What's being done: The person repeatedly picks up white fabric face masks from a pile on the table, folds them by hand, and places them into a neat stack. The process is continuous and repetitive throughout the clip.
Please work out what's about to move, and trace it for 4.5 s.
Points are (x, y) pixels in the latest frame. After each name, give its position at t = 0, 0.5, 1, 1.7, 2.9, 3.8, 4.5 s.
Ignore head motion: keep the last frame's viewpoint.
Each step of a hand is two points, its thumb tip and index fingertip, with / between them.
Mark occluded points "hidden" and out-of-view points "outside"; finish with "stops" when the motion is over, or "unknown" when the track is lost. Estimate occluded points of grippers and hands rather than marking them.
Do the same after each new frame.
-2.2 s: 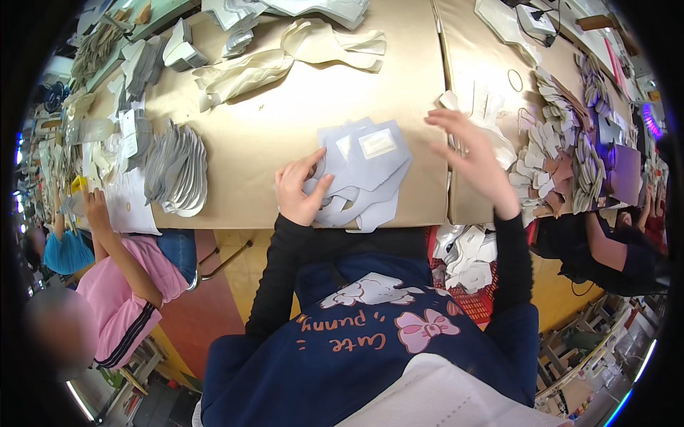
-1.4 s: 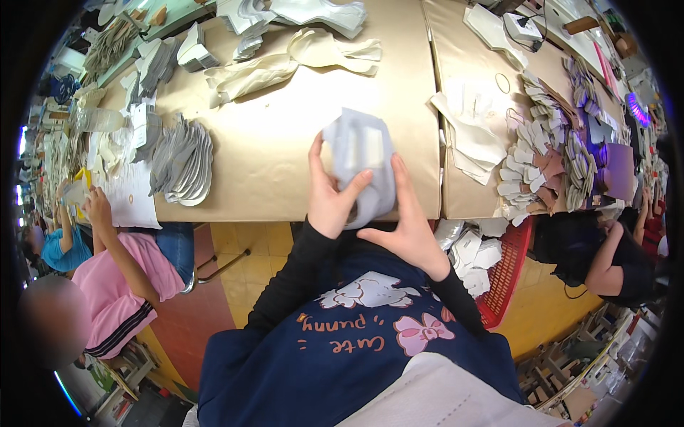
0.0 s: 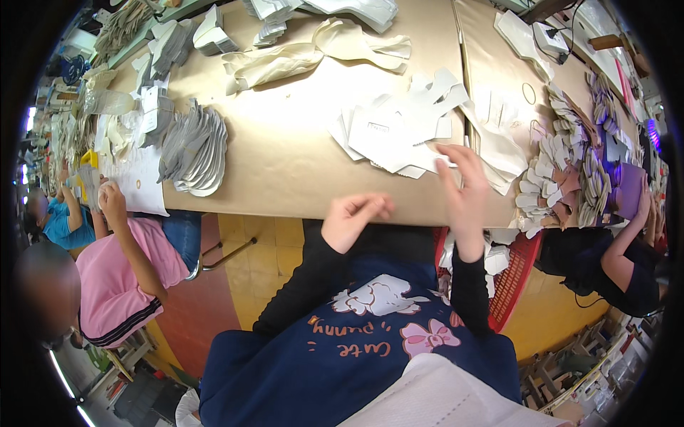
white fabric piece with slot: (387, 137) (383, 164) (397, 204) (398, 203) (396, 200) (400, 203) (432, 213)
small printed label strip: (378, 126) (382, 154) (397, 194) (398, 194) (394, 189) (397, 193) hidden
left hand: (379, 197)/(386, 193) (364, 165)/(349, 156) (373, 216)/(381, 205) (373, 211)/(380, 208) (379, 187)/(372, 176) (372, 191)/(380, 186) (413, 221)/(417, 205)
right hand: (437, 165)/(441, 146) (398, 171)/(402, 154) (416, 219)/(409, 203) (418, 213)/(412, 205) (419, 207)/(413, 200) (418, 212)/(412, 204) (430, 228)/(428, 228)

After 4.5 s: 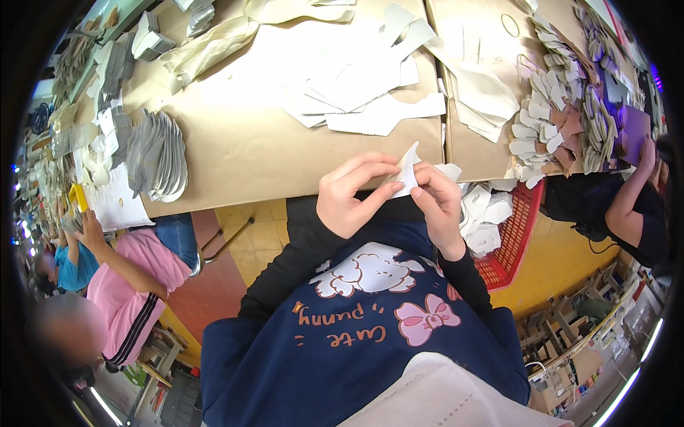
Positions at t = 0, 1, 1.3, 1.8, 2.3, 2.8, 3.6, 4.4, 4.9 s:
white fabric piece with slot: (407, 174) (392, 169) (389, 168) (386, 163) (389, 158) (387, 157) (383, 153) (380, 166) (375, 163)
left hand: (389, 184)/(390, 166) (376, 183)/(371, 175) (371, 183)/(374, 170) (369, 186)/(366, 181) (374, 182)/(376, 174) (368, 177)/(371, 169) (360, 172)/(366, 164) (357, 158)/(360, 156) (354, 166)/(355, 161)
right hand: (409, 191)/(407, 190) (391, 192)/(393, 190) (387, 191)/(390, 189) (382, 193)/(384, 190) (384, 185)/(385, 185) (375, 183)/(379, 185) (378, 179)/(379, 180) (386, 182)/(385, 187) (380, 179)/(379, 180)

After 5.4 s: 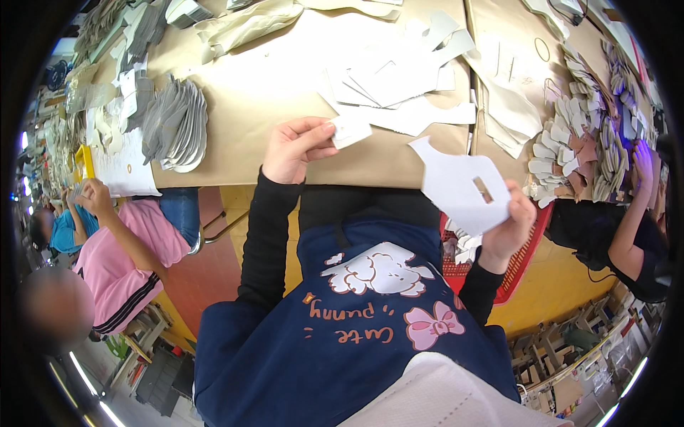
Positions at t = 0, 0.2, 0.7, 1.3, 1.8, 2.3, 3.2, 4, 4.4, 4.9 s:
white fabric piece with slot: (462, 189) (522, 217) (460, 156) (460, 156) (460, 156) (460, 156) (451, 159) (444, 176) (380, 171) (373, 164)
small white backing patch: (351, 130) (370, 138) (384, 166) (388, 162) (381, 150) (376, 142) (376, 143) (371, 154) hidden hidden
small printed label strip: (351, 130) (370, 139) (384, 167) (388, 163) (381, 152) (374, 145) (374, 143) (371, 154) stops
left hand: (323, 126)/(331, 124) (340, 132)/(351, 132) (357, 152)/(367, 156) (371, 154)/(374, 152) (365, 154)/(364, 134) (363, 159)/(370, 145) (357, 145)/(363, 129) (350, 152)/(354, 141) (349, 166)/(343, 155) (350, 163)/(346, 158)
right hand: (514, 206)/(497, 206) (549, 246)/(527, 238) (405, 166)/(391, 154) (402, 162)/(398, 162) (410, 162)/(406, 152) (394, 168)/(387, 147) (464, 154)/(482, 132) (473, 169)/(476, 158) (407, 160)/(405, 141) (402, 155)/(399, 147)

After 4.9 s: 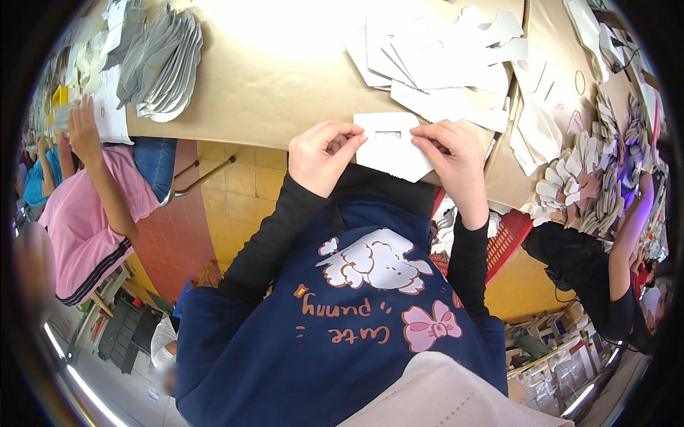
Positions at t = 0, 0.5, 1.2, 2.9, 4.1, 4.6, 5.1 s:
white fabric piece with slot: (390, 147) (389, 147) (388, 148) (489, 173) stops
small printed label strip: (388, 135) (388, 135) (388, 135) (388, 158) (396, 158) (406, 153) (398, 155)
left hand: (359, 138)/(355, 131) (359, 136)/(355, 131) (360, 136)/(355, 130) (391, 142)/(397, 122) (400, 143)/(397, 109) (397, 143)/(394, 115) (402, 145)/(397, 121)
right hand: (419, 142)/(417, 133) (416, 142)/(415, 133) (416, 143)/(415, 134) (404, 160)/(408, 145) (406, 160)/(413, 153) (406, 163)/(411, 159) (401, 166)/(405, 159)

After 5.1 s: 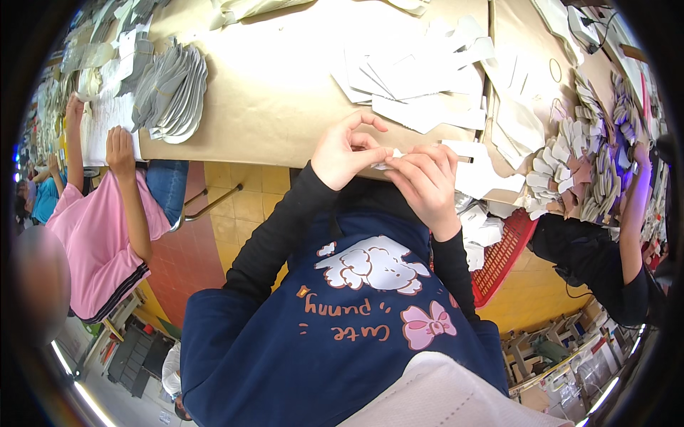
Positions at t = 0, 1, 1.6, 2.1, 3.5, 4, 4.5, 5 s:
white fabric piece with slot: (476, 171) (476, 171) (476, 171) (476, 171) (476, 171) (476, 171) (467, 170) (463, 179)
small white backing patch: (387, 159) (380, 129) (379, 128) (379, 128) (374, 129) (377, 130) (384, 131) (381, 141)
small printed label strip: (387, 163) (393, 163) (380, 148) (378, 132) (373, 129) (376, 130) (383, 130) (378, 139)
left hand: (389, 153)/(383, 133) (375, 139)/(377, 134) (365, 145)/(365, 141) (364, 131)/(361, 117) (359, 128)/(356, 122) (347, 147)/(363, 134) (371, 163)/(384, 135) (366, 171)/(379, 148)
right hand: (391, 174)/(393, 166) (397, 168)/(392, 150) (392, 152)/(394, 134) (394, 143)/(393, 136) (391, 139)/(392, 133) (387, 158)/(386, 133) (482, 159)/(493, 145) (484, 182)/(491, 162)

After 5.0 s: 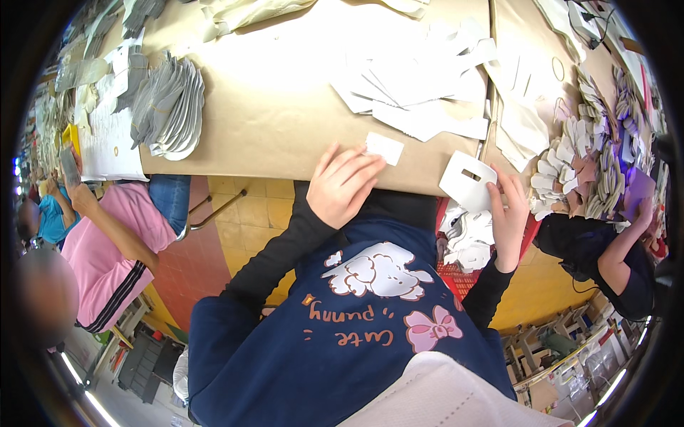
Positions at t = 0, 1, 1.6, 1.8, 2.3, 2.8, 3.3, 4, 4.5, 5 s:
white fabric piece with slot: (468, 184) (382, 162) (383, 162) (382, 161) (382, 162) (382, 162) (381, 162) (385, 185) (396, 222) (393, 201)
left hand: (370, 179)/(382, 156) (352, 153)/(351, 148) (355, 150)/(351, 145) (355, 149)/(351, 146) (355, 151)/(353, 146) (355, 150)/(352, 146) (355, 150)/(351, 146) (354, 176)/(356, 168) (366, 162)/(361, 142) (368, 156)/(366, 138)
right hand: (489, 185)/(495, 165) (410, 167)/(411, 157) stops

